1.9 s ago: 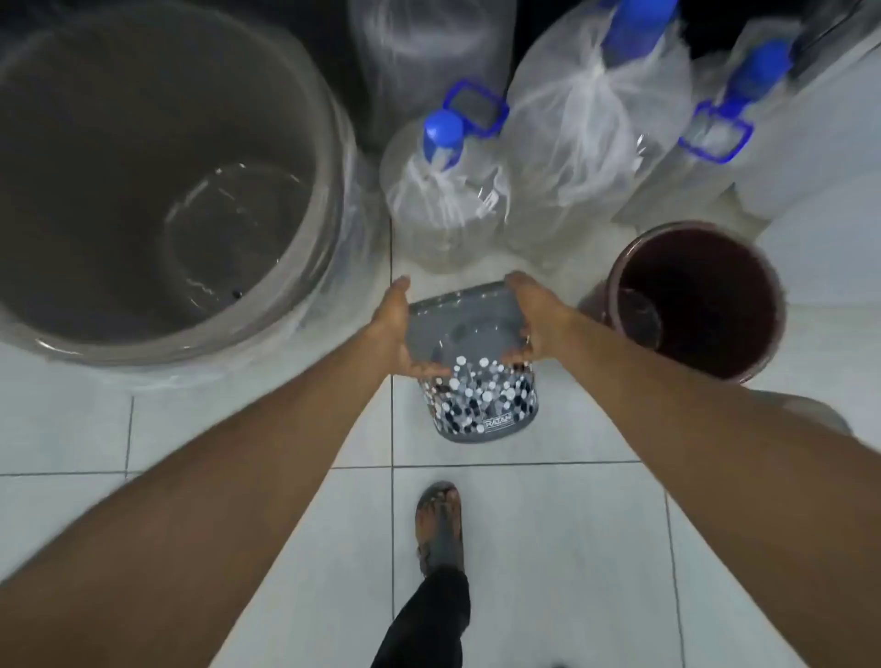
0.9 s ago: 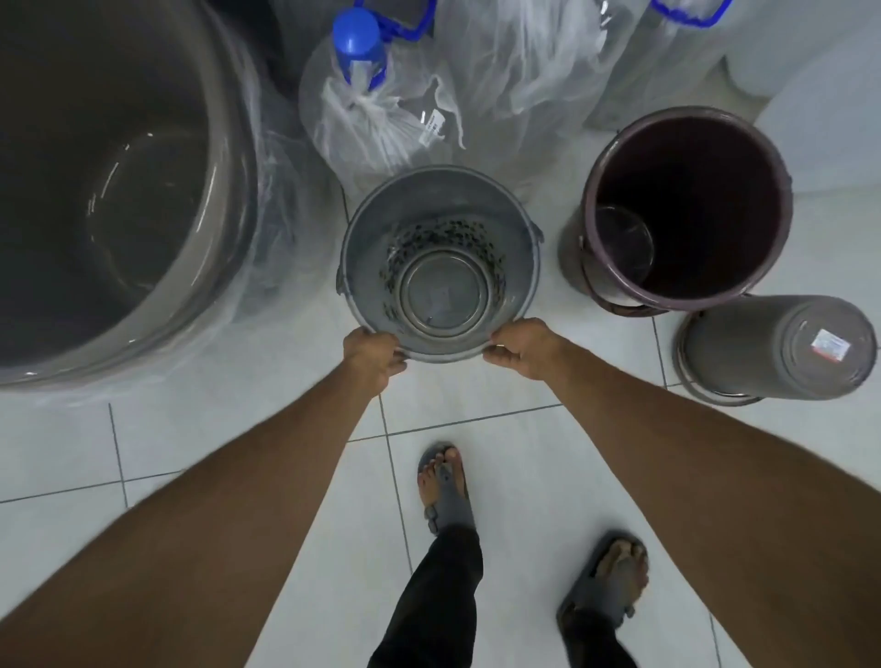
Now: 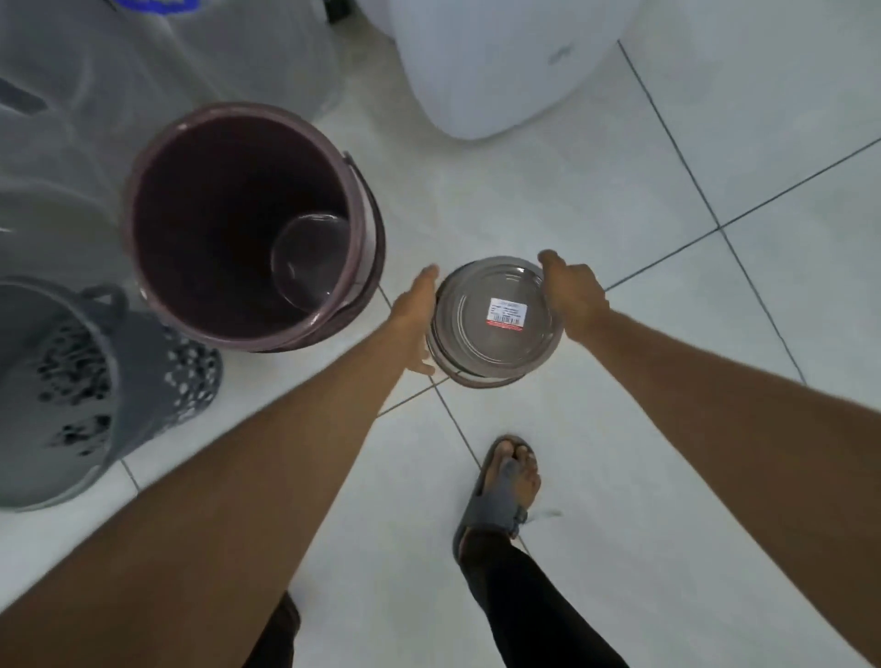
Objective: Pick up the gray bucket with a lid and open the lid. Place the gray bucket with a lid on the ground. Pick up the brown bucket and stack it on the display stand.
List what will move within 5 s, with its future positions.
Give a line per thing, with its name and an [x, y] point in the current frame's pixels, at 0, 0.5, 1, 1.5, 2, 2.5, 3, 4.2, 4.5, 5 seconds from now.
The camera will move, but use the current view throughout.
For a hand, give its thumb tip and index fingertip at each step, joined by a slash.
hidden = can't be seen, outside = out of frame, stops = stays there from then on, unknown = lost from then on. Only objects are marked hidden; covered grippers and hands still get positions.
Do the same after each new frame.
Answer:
dark brown bucket: [253, 229] [253, 229] [253, 229] [253, 229] [238, 229] outside hidden hidden hidden hidden
small gray bucket with handle: [496, 320] [520, 295] [527, 215] [532, 197] stops
left hand: [444, 267]/[431, 304] [494, 293]/[480, 284] [479, 250]/[476, 241] [429, 201]/[426, 238] [149, 244]/[110, 237] outside unknown
right hand: [546, 249]/[545, 280] [594, 280]/[578, 279] [587, 244]/[592, 229] [649, 175]/[647, 185] [312, 210]/[348, 235] outside unknown

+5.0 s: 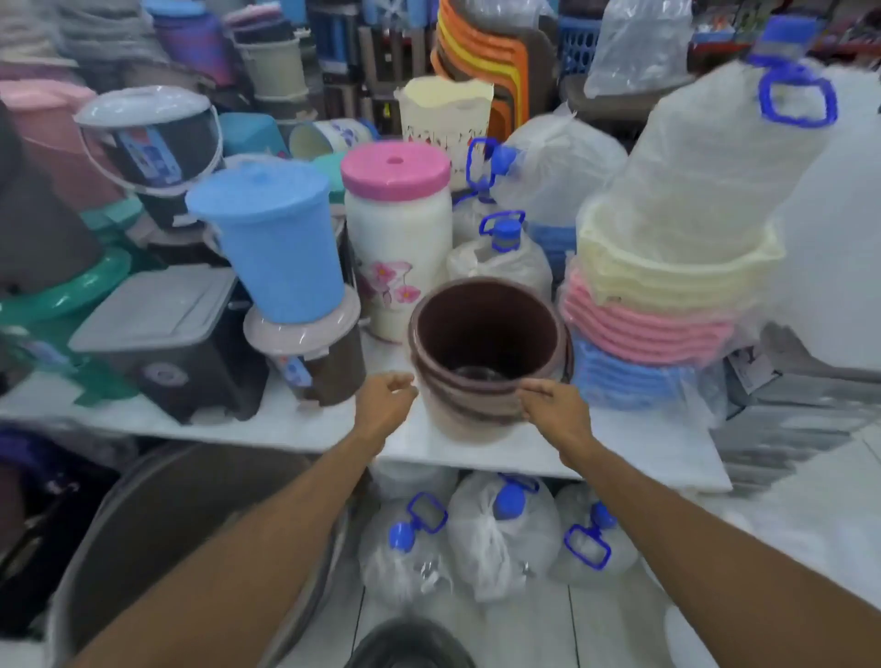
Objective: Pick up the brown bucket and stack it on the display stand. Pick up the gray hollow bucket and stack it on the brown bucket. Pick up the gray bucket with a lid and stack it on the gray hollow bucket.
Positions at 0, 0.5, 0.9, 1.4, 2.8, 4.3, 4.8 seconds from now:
gray bucket with dotted pattern: [410, 647] [410, 647] outside outside [488, 268] hidden hidden
left hand: [412, 390]/[413, 380] outside outside outside [391, 238]/[401, 234] outside outside
right hand: [515, 394]/[510, 385] [463, 650]/[466, 636] outside outside [592, 236]/[592, 237] outside outside

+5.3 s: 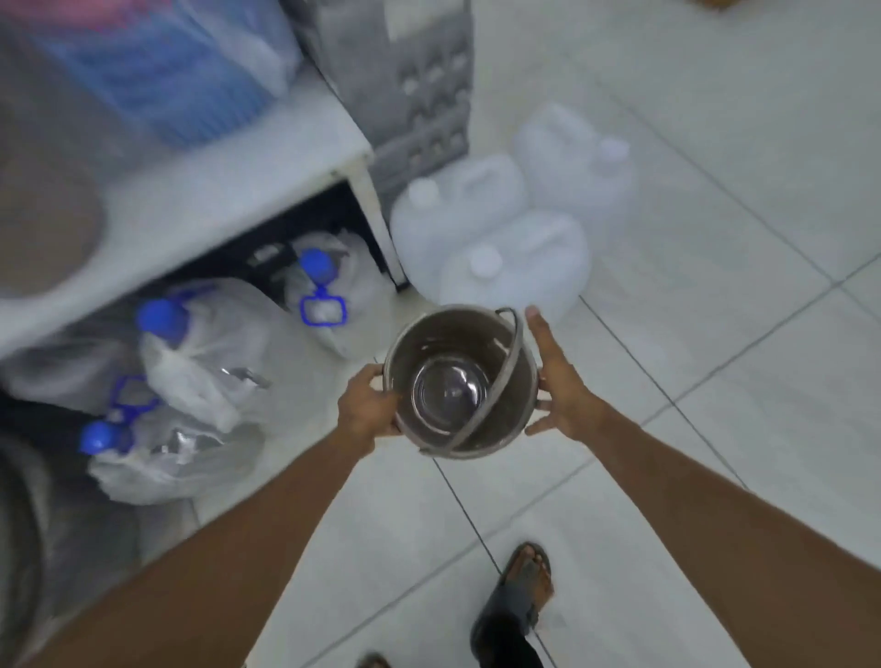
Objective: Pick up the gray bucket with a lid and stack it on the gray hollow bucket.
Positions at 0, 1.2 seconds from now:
small gray bucket with handle: [460, 381] outside
left hand: [405, 397]/[398, 379] outside
right hand: [532, 312]/[510, 348] outside

